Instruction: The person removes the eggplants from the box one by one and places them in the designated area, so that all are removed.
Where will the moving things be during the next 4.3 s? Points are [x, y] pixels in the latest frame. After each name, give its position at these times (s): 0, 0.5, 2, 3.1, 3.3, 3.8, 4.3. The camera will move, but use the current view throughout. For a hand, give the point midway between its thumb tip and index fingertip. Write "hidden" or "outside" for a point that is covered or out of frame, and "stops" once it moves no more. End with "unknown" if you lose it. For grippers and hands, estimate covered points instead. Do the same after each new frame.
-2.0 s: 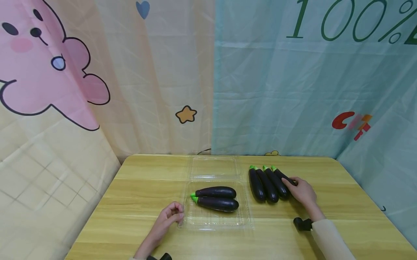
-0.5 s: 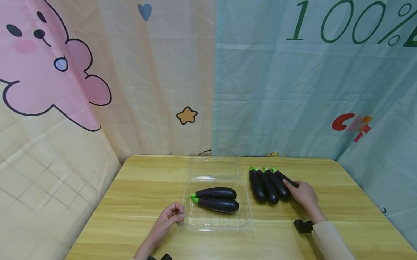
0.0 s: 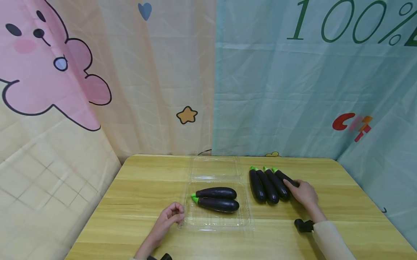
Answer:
right hand: [291, 182] [291, 182] [291, 176] [271, 168] [267, 168] [255, 172] [241, 180]

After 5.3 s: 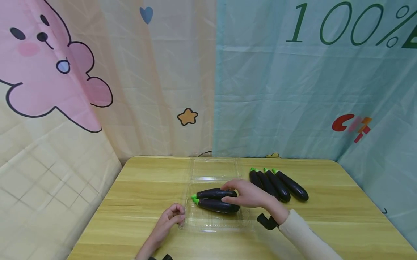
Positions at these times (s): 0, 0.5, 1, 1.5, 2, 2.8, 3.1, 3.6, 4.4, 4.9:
right hand: [220, 196] [217, 201] [217, 204] [219, 207] [219, 208] [219, 210] [219, 211] [219, 210] [218, 208] [217, 205]

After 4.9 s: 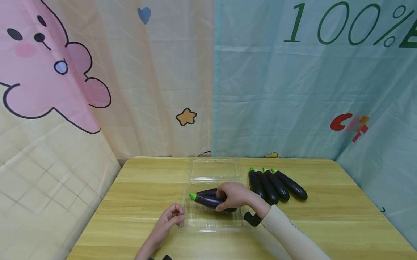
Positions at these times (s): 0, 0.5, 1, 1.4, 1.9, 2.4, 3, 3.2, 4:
dark purple eggplant with green stem: [214, 203] [214, 200] [214, 196] [214, 193] [215, 189] [216, 187] [223, 182] [227, 180] [240, 176]
right hand: [216, 206] [215, 203] [216, 199] [214, 196] [213, 192] [215, 189] [224, 186] [227, 184] [240, 178]

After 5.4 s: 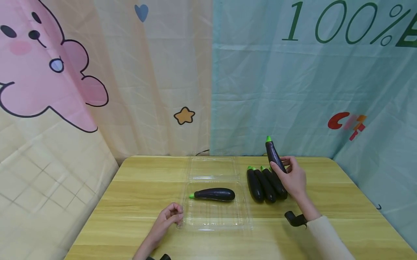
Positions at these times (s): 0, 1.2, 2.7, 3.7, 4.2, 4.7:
dark purple eggplant with green stem: [276, 162] [298, 165] [296, 176] [294, 180] stops
right hand: [276, 162] [299, 165] [299, 178] [297, 181] stops

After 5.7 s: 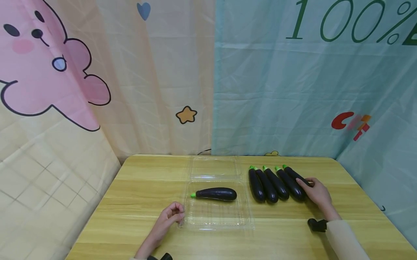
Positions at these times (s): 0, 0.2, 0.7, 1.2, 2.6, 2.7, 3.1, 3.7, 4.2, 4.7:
right hand: [304, 181] [304, 181] [306, 177] [301, 169] [257, 174] [254, 175] [243, 180] [230, 186] [221, 190] [217, 193]

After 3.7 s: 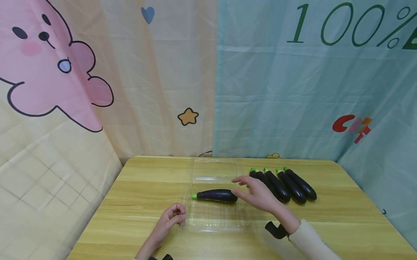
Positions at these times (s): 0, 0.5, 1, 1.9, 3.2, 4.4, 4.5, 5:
right hand: [231, 188] [223, 191] [218, 194] [216, 197] stops

